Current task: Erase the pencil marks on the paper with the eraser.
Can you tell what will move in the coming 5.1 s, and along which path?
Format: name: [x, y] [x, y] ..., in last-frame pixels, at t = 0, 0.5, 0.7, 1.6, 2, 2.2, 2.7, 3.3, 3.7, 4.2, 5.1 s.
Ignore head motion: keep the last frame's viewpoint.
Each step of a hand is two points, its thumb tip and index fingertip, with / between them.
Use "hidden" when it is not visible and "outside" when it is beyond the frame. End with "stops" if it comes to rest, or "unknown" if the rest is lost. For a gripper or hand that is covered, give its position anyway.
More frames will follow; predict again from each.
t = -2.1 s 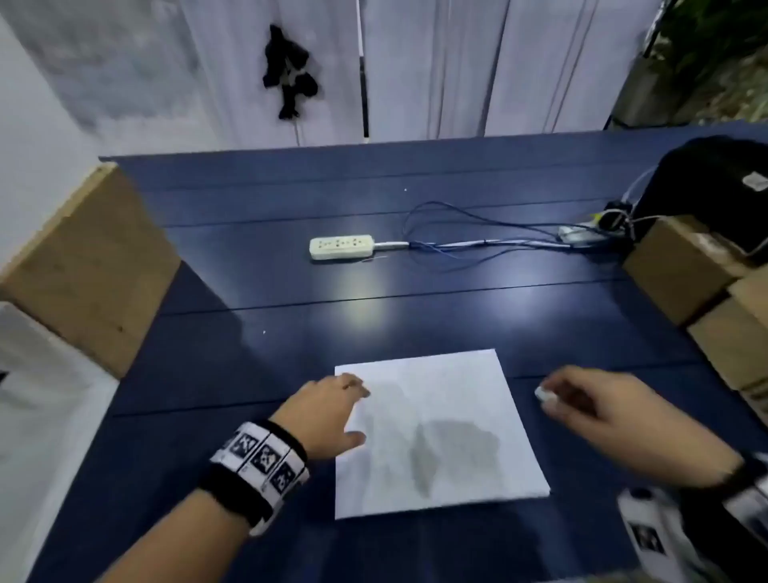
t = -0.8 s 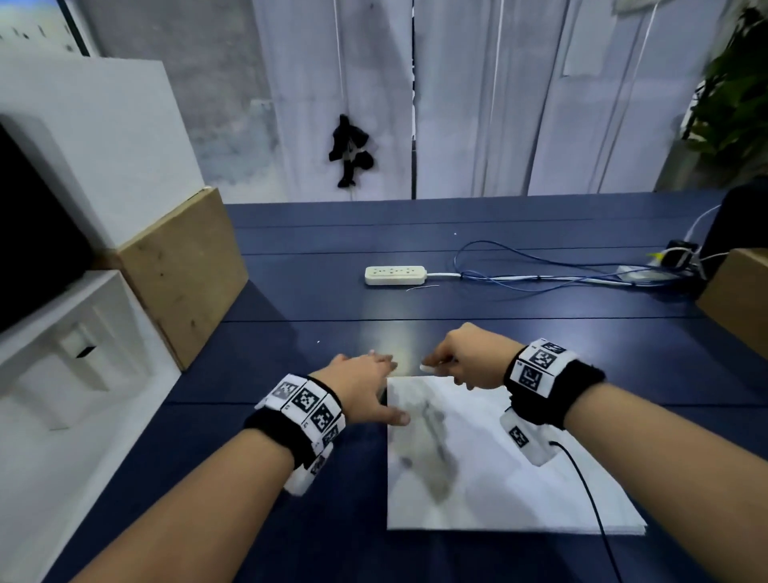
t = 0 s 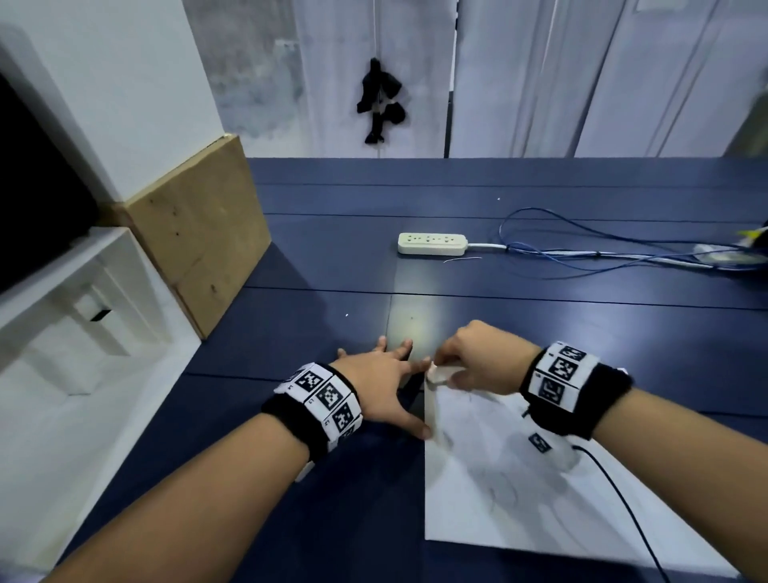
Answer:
small white eraser: [439, 374] [440, 373] [445, 392] [445, 372] [446, 372] [448, 413] [448, 387] [458, 388] [456, 381] [462, 420] [468, 420]
right hand: [450, 383]/[434, 369] [446, 382]/[438, 372] [452, 401]/[448, 393] [454, 379]/[465, 374] [452, 377]/[465, 375] [465, 419]/[471, 407] [460, 395]/[462, 385] [465, 395]/[469, 387] [465, 388]/[470, 383] [473, 427]/[468, 418] [480, 430]/[470, 418]

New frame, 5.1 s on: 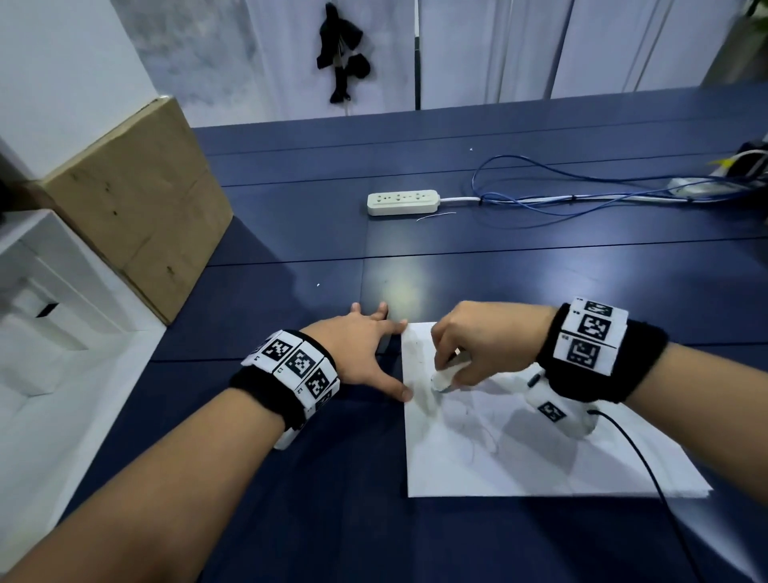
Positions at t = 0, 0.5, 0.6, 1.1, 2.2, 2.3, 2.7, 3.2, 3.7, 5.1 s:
small white eraser: [445, 377] [440, 359] [435, 323] [436, 326] [444, 374] [441, 335] [438, 330] [441, 325] [442, 331] [457, 359]
right hand: [458, 386]/[448, 376] [447, 368]/[444, 359] [444, 332]/[446, 326] [446, 334]/[442, 328] [455, 383]/[445, 371] [449, 348]/[447, 339] [449, 342]/[445, 335] [453, 331]/[454, 327] [452, 337]/[448, 330] [467, 364]/[462, 356]

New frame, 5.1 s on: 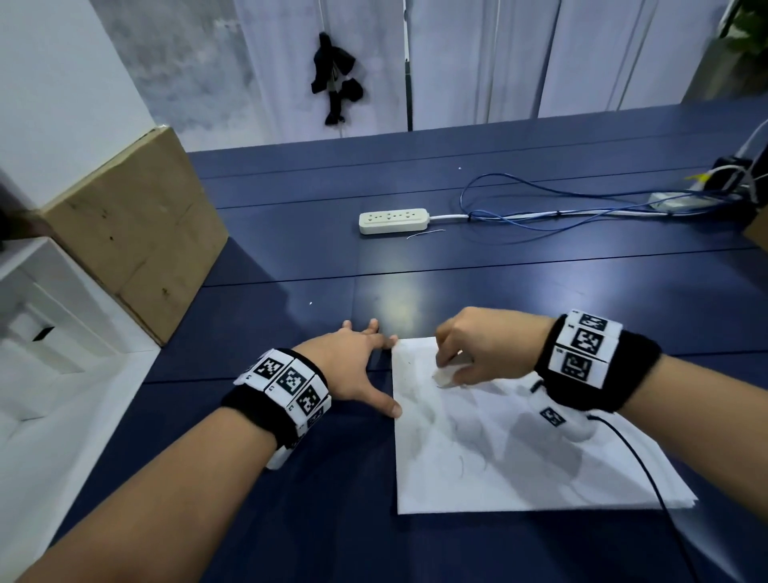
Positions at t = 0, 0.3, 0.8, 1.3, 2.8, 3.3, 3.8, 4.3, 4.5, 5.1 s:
small white eraser: [446, 374] [447, 375] [445, 371] [449, 386] [445, 344] [452, 376] [452, 389] [453, 368] [450, 346] [460, 383]
left hand: [398, 416]/[396, 336] [409, 408]/[404, 329] [413, 411]/[405, 346] [413, 412]/[405, 348] stops
right hand: [456, 378]/[451, 371] [454, 379]/[457, 372] [458, 378]/[452, 368] [465, 396]/[454, 386] [452, 354]/[452, 347] [459, 383]/[457, 375] [461, 399]/[452, 389] [458, 378]/[452, 368] [456, 355]/[453, 349] [464, 394]/[458, 383]

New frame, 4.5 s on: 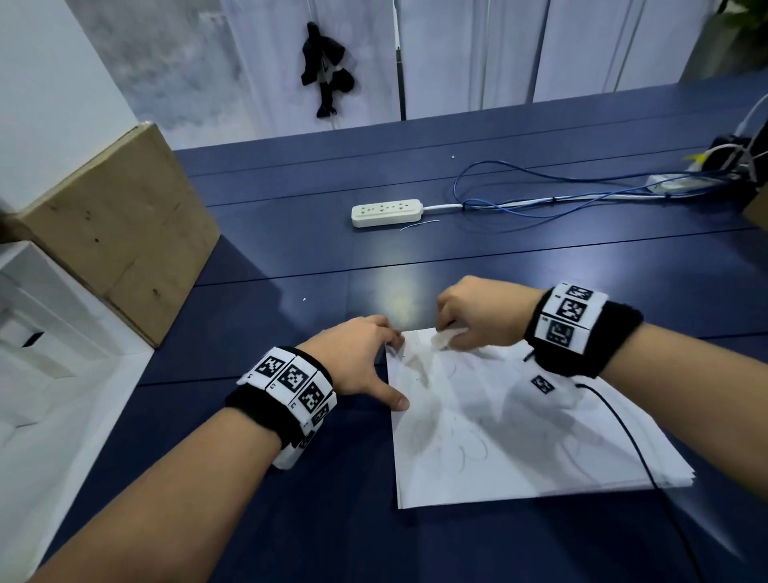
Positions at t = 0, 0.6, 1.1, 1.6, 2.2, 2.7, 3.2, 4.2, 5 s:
small white eraser: [445, 338] [455, 375] [446, 345] [442, 326] [462, 374] [459, 372] [445, 330] [459, 356] [459, 340]
right hand: [451, 347]/[449, 341] [460, 386]/[454, 376] [453, 358]/[451, 349] [447, 335]/[454, 330] [468, 383]/[464, 375] [463, 383]/[462, 372] [449, 344]/[457, 337] [461, 363]/[460, 355] [465, 348]/[466, 343]

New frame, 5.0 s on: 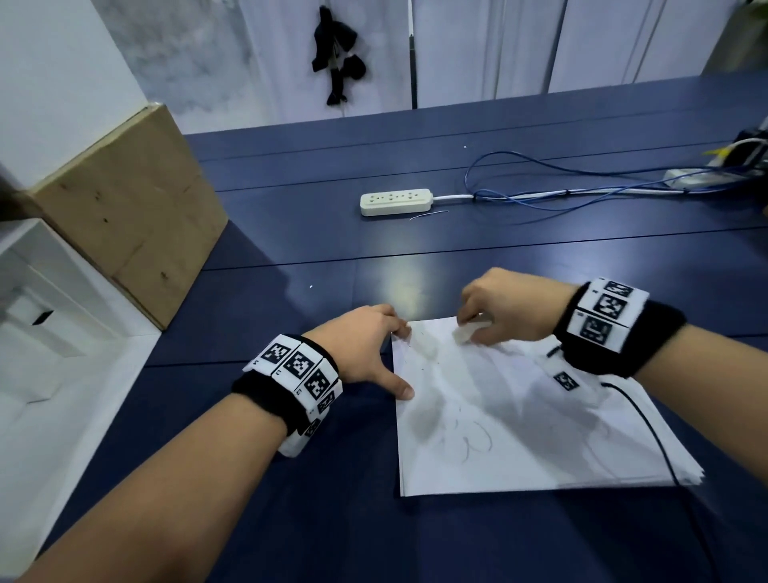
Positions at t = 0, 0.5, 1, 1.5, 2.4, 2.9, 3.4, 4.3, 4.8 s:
small white eraser: [467, 332] [473, 366] [463, 348] [460, 312] [463, 325] [472, 358] [450, 377] [436, 452] [427, 413]
left hand: [412, 394]/[403, 333] [411, 394]/[402, 332] [412, 394]/[404, 335] [413, 394]/[404, 332] [413, 394]/[404, 334] [412, 404]/[401, 335] [411, 475]/[403, 361] stops
right hand: [472, 340]/[474, 335] [476, 376]/[473, 370] [462, 354]/[462, 344] [465, 321]/[461, 314] [466, 334]/[468, 329] [473, 367]/[473, 360] [457, 386]/[448, 375] [450, 467]/[440, 450] [438, 425]/[443, 410]

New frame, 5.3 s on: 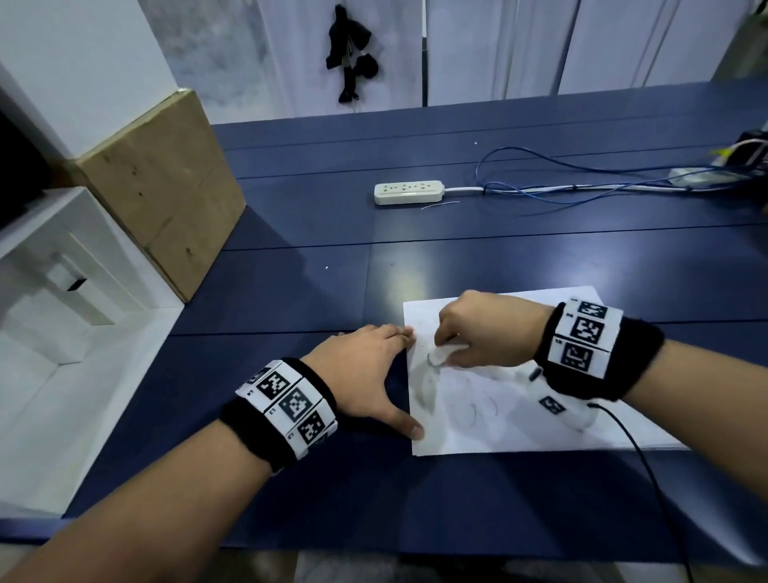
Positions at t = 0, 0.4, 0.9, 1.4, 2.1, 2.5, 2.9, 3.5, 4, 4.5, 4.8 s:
small white eraser: [443, 355] [444, 355] [446, 346] [448, 365] [452, 348] [453, 370] [458, 384] [454, 357] [464, 421] [471, 423] [461, 364]
left hand: [425, 435]/[415, 332] [425, 435]/[417, 331] [425, 435]/[414, 331] [426, 435]/[416, 329] [428, 437]/[412, 348] stops
right hand: [452, 363]/[455, 356] [450, 364]/[456, 358] [451, 353]/[460, 348] [457, 371]/[458, 362] [463, 355]/[474, 351] [461, 378]/[461, 370] [466, 391]/[460, 381] [461, 363]/[475, 358] [472, 423]/[474, 411] [477, 433]/[464, 422] [467, 369]/[471, 361]

